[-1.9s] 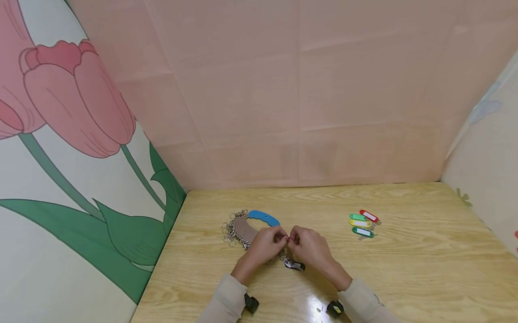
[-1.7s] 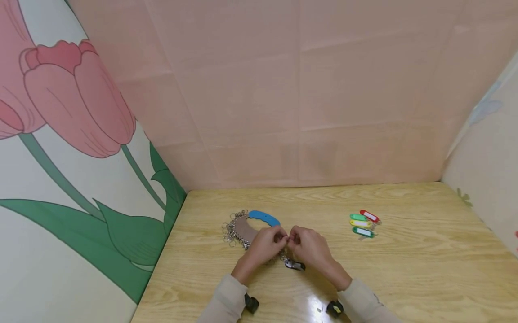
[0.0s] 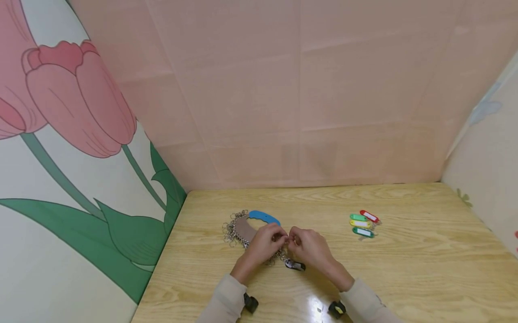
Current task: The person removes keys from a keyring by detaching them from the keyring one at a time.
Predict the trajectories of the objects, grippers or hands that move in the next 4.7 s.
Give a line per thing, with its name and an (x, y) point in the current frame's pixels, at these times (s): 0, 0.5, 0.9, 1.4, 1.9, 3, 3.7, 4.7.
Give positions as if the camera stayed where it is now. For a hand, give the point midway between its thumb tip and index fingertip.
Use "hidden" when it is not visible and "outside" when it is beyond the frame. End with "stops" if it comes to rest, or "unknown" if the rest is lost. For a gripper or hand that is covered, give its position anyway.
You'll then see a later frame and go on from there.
key with red tag: (292, 240) (291, 239) (292, 238) (293, 239) (295, 238) (307, 229) (316, 223) (334, 217)
right hand: (300, 243) (299, 241) (300, 240) (301, 238) (304, 235) (318, 223) (329, 217) (345, 210)

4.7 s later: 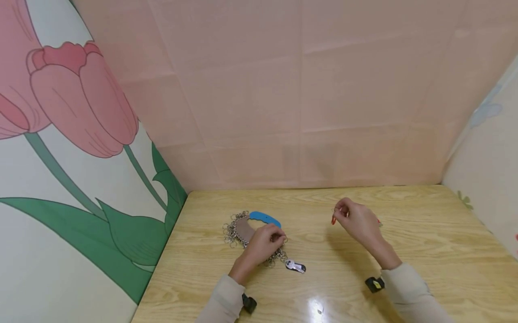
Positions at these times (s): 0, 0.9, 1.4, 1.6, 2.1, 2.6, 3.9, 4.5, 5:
key with red tag: (334, 218) (344, 220) (348, 221) (349, 221) (355, 225) (357, 230) stops
right hand: (346, 212) (356, 214) (363, 215) (367, 217) (377, 222) (381, 226) (369, 226) (344, 233) (326, 244)

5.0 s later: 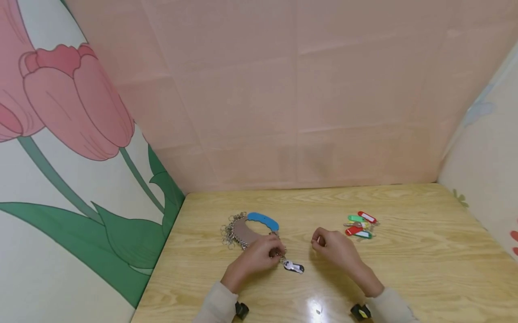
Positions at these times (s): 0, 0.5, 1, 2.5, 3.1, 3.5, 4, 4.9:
right hand: (323, 243) (306, 257) (296, 263) (298, 255) (298, 253) (300, 251) stops

